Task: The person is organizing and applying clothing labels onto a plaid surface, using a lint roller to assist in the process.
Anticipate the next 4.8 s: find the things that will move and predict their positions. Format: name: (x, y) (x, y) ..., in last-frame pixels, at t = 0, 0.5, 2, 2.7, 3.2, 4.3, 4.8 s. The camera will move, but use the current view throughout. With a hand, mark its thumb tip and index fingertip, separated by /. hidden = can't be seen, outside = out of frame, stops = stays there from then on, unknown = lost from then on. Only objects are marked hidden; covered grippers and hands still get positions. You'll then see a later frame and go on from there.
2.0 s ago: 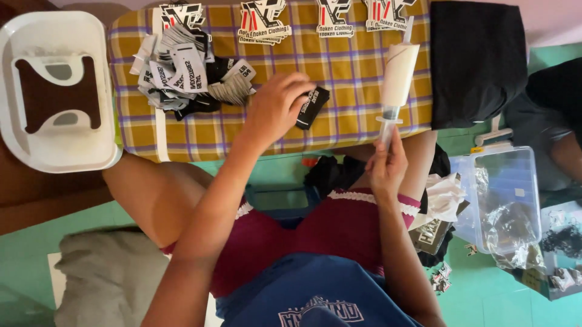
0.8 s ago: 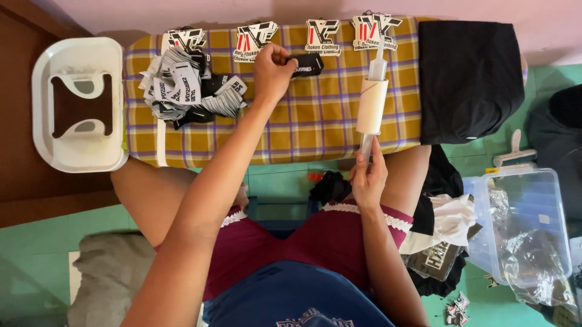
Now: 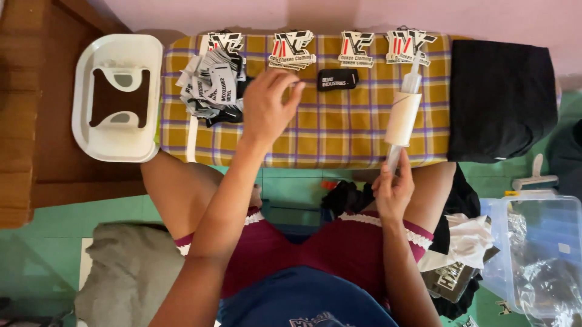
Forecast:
lint roller with white roll and clear handle: (403, 119) (424, 88) (434, 91) (344, 147) (342, 152) (343, 142) (347, 142)
black and white clothing label: hidden hidden (331, 125) (332, 141) (340, 141) (328, 134) (328, 136)
left hand: (305, 84)/(300, 82) (268, 109)/(252, 91) (324, 135)/(325, 134) (332, 151)/(326, 149) (329, 149)/(327, 149) (326, 149)/(326, 127) (328, 150)/(325, 123)
right hand: (390, 164)/(406, 146) (405, 136)/(416, 123) (408, 141)/(421, 128) (346, 199)/(349, 186) (345, 210)/(352, 198) (345, 196)/(350, 180) (351, 192)/(357, 178)

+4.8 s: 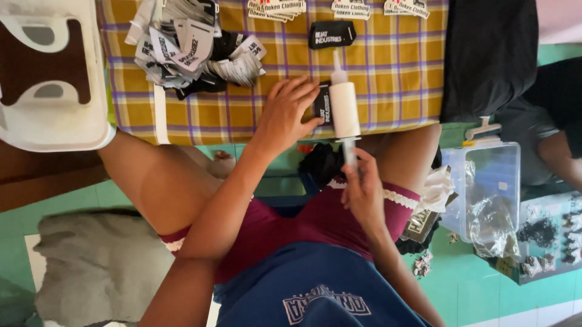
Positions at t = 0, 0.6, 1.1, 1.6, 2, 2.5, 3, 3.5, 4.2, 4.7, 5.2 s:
lint roller with white roll and clear handle: (345, 111) (360, 105) (374, 102) (385, 106) (377, 101) (343, 107) (359, 107) (389, 108) (349, 108) (342, 110) (381, 110)
black and white clothing label: (323, 104) (330, 97) (336, 97) (341, 108) (331, 101) (327, 105) (330, 103) (330, 112) (323, 97) (321, 98) (336, 102)
left hand: (323, 120)/(320, 90) (330, 117)/(324, 102) (319, 111)/(323, 107) (327, 114)/(334, 113) (332, 117)/(331, 97) (326, 117)/(327, 92) (326, 121)/(325, 91) (338, 132)/(335, 129) (315, 109)/(319, 106) (317, 113)/(318, 110) (345, 125)/(334, 105)
right hand: (352, 166)/(356, 149) (360, 168)/(364, 150) (364, 171)/(369, 152) (374, 173)/(377, 155) (369, 171)/(373, 152) (347, 173)/(350, 154) (358, 170)/(361, 151) (380, 172)/(385, 153) (349, 175)/(352, 155) (348, 177)/(351, 156) (374, 178)/(377, 158)

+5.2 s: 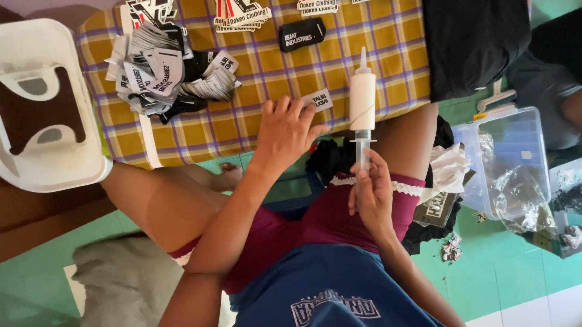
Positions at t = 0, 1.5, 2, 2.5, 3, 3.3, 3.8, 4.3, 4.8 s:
lint roller with white roll and clear handle: (362, 103) (330, 107) (354, 102) (358, 106) (406, 74) (412, 38) (409, 28) (407, 36) (416, 41)
black and white clothing label: (315, 103) (312, 103) (306, 103) (313, 109) (310, 127) (308, 53) (301, 31) (302, 31) hidden
left hand: (327, 124)/(313, 106) (310, 114)/(310, 91) (307, 115)/(304, 106) (310, 123)/(304, 111) (305, 131)/(303, 127) (299, 59)/(302, 52) (294, 28)/(287, 25) (282, 29)/(273, 24) (178, 112)/(149, 78)
right hand: (366, 172)/(367, 151) (343, 173)/(345, 150) (358, 171)/(361, 147) (347, 176)/(353, 154) (393, 138)/(403, 117) (406, 103)/(416, 82) (410, 94)/(414, 74) (401, 99)/(410, 79) (400, 105)/(413, 87)

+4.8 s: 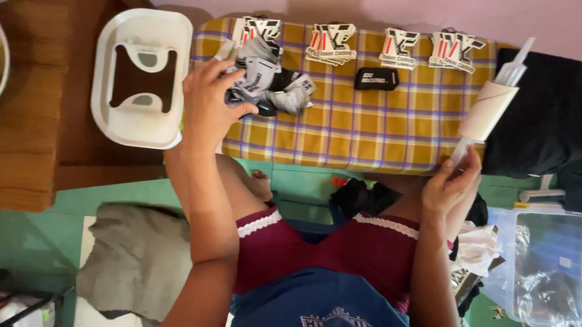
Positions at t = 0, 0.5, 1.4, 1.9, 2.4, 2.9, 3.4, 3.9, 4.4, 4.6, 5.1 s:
lint roller with white roll and clear handle: (488, 112) (483, 113) (484, 124) (401, 153) (395, 159) (439, 165) (390, 150) (393, 146) (394, 141) (400, 143) (421, 151)
black and white clothing label: hidden hidden (384, 131) (377, 144) (377, 145) (368, 138) (372, 142) (371, 142) (372, 146) (376, 145) (374, 132)
left hand: (259, 109)/(249, 76) (256, 102)/(250, 104) (373, 127)/(362, 128) (372, 156)/(374, 152) (376, 154)/(374, 149) (368, 149)/(373, 146) (372, 153)/(372, 128) (369, 156)/(371, 130) (367, 158)/(373, 132) (368, 158)/(376, 130) (374, 148)/(374, 136)
right hand: (456, 163)/(473, 152) (449, 161)/(466, 148) (448, 174)/(468, 160) (391, 208)/(400, 189) (390, 213)/(402, 192) (416, 219)/(430, 200) (382, 207)/(391, 187) (387, 204)/(396, 182) (387, 199)/(397, 178) (389, 196)/(402, 176) (403, 207)/(416, 188)

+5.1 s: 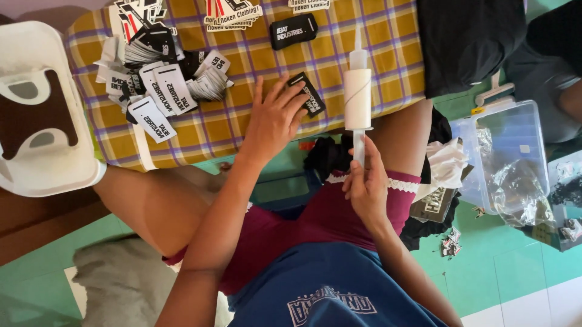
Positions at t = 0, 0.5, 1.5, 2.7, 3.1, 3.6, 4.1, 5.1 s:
lint roller with white roll and clear handle: (357, 100) (321, 104) (394, 93) (332, 102) (403, 76) (395, 76) (397, 74) (385, 75)
black and white clothing label: (306, 94) (324, 104) (302, 100) (311, 106) (311, 105) (322, 62) (299, 30) hidden
left hand: (312, 112)/(309, 99) (312, 112)/(308, 108) (306, 119)/(306, 110) (308, 125)/(302, 93) (310, 99)/(311, 82) (312, 66)/(311, 61) (294, 17)/(283, 29) (296, 51)/(290, 30)
right hand: (357, 162)/(364, 139) (333, 165)/(339, 140) (378, 159)/(391, 134) (342, 165)/(347, 139) (383, 141)/(399, 117) (377, 135)/(393, 113) (379, 133)/(392, 111) (372, 136)/(383, 113)

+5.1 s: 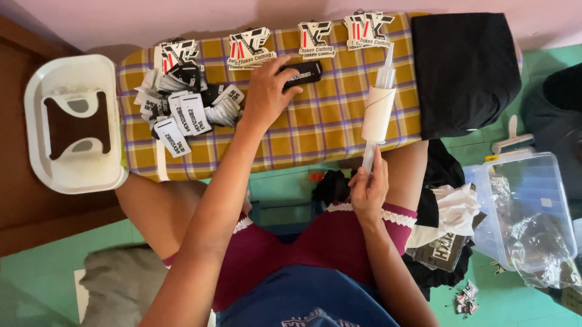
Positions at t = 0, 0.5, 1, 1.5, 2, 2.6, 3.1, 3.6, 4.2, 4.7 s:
lint roller with white roll and clear handle: (378, 114) (376, 115) (325, 115) (362, 98) (336, 109) (312, 113) (313, 117) (312, 122) (290, 135) (310, 116)
small stack of black clothing labels: (301, 74) (309, 92) (303, 120) (310, 116) (306, 118) (298, 118) (302, 123) (299, 124) (310, 117) (299, 121)
left hand: (301, 89)/(298, 71) (303, 107)/(301, 97) (306, 128)/(304, 119) (298, 123)/(300, 119) (299, 122)/(295, 118) (293, 110)/(290, 106) (322, 108)/(331, 101) (316, 106)/(323, 110) (317, 112)/(323, 110) (316, 103)/(323, 108)
right hand: (364, 168)/(376, 148) (365, 170)/(377, 149) (335, 171)/(338, 145) (353, 169)/(359, 142) (344, 166)/(346, 140) (328, 172)/(326, 145) (332, 173)/(330, 144) (336, 172)/(331, 145) (326, 180)/(316, 154) (339, 169)/(329, 142)

